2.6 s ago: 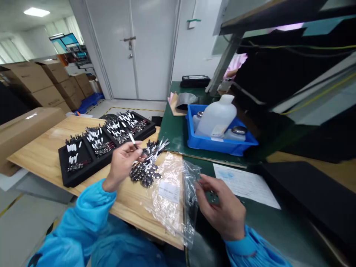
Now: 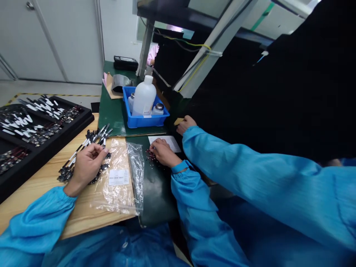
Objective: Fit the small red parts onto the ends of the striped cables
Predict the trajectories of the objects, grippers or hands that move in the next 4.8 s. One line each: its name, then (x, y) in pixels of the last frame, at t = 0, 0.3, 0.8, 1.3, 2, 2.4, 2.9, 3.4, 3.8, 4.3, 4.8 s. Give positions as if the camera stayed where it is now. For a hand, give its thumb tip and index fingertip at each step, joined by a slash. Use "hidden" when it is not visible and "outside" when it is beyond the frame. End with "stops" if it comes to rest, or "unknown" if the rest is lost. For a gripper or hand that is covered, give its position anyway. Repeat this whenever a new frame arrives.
black and white striped cable: (103, 145) (104, 146) (125, 155) (113, 148) (119, 150) (115, 150) (115, 152) (115, 151) (116, 151) (112, 149) (113, 148)
left hand: (109, 149)/(104, 154) (108, 150)/(105, 153) (122, 165)/(120, 169) (115, 157)/(114, 159) (124, 166)/(125, 165) (121, 165)/(123, 166) (121, 164)/(123, 164) (120, 163)/(123, 162) (119, 159)/(118, 160) (118, 157)/(114, 148) (119, 157)/(114, 148)
right hand: (153, 149)/(151, 151) (154, 146)/(150, 146) (157, 147)/(153, 145) (150, 144)/(150, 140) (127, 164)/(124, 151) (124, 159)/(128, 157) (124, 157)/(124, 158) (122, 162)/(120, 164) (123, 160)/(123, 163) stops

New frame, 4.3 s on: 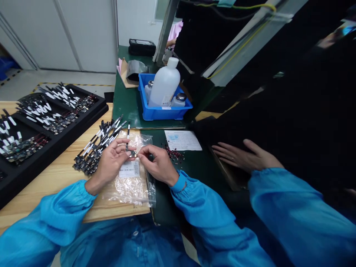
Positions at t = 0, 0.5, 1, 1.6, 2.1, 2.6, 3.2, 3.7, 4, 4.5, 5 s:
black and white striped cable: (127, 142) (128, 142) (129, 143) (128, 145) (127, 145) (127, 147) (129, 151) (128, 152) stops
left hand: (134, 152)/(129, 142) (134, 152)/(128, 142) (133, 153)/(130, 143) (133, 154)/(131, 144) (134, 153)/(128, 139) (135, 155)/(128, 140) (137, 161)/(131, 139) (139, 163)/(130, 140) stops
right hand: (140, 154)/(141, 158) (140, 155)/(141, 158) (140, 155)/(141, 159) (141, 154)/(141, 158) (141, 153)/(140, 149) (142, 155)/(140, 152) (145, 153)/(147, 144) (146, 153)/(148, 145) (146, 153)/(148, 145) (146, 153)/(148, 147) (146, 153)/(146, 153)

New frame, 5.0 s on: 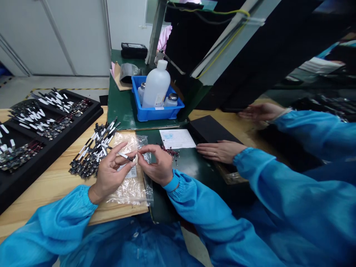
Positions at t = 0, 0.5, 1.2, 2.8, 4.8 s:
black and white striped cable: (123, 155) (120, 147) (119, 147) hidden hidden
left hand: (135, 164)/(126, 143) (126, 151)/(116, 135) (125, 152)/(126, 149) (91, 155)/(95, 156) unknown
right hand: (141, 153)/(141, 153) (140, 150)/(143, 155) (141, 148)/(141, 144) (153, 139)/(152, 139) (167, 150)/(159, 150)

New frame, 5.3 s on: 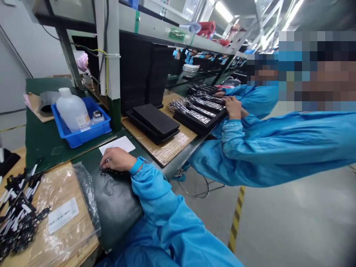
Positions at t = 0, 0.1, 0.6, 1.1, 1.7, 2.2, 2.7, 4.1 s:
black and white striped cable: hidden hidden (41, 178) (56, 179) stops
right hand: (104, 166)/(101, 167) (102, 164)/(100, 165) (86, 171)/(85, 172) (69, 193)/(71, 195) (69, 196)/(67, 187) (69, 191)/(66, 189) (75, 184)/(57, 182) (67, 192)/(65, 193)

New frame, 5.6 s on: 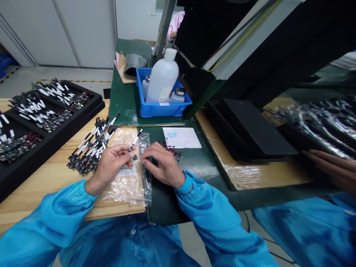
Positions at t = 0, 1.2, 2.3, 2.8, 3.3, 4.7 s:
black and white striped cable: (134, 142) (132, 143) (124, 142) (121, 147) (121, 154) outside
left hand: (137, 153)/(134, 149) (139, 156)/(134, 155) (138, 155)/(130, 154) (138, 159)/(135, 154) (138, 163)/(141, 156) outside
right hand: (144, 159)/(141, 161) (146, 156)/(143, 158) (146, 152)/(148, 140) (144, 154)/(144, 151) (148, 153)/(150, 143) (151, 149)/(151, 148)

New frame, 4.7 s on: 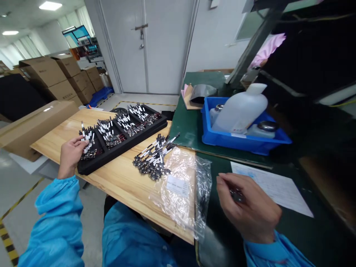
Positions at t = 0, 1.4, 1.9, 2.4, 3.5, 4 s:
black and white striped cable: hidden (165, 144) (169, 142) (164, 143) (190, 175) (185, 168)
left hand: (89, 140)/(86, 136) (163, 159)/(158, 159) (165, 157)/(159, 156) (167, 150)/(165, 153) (200, 179)/(192, 173) (193, 172)/(188, 163)
right hand: (217, 178)/(218, 177) (225, 174)/(227, 171) unknown

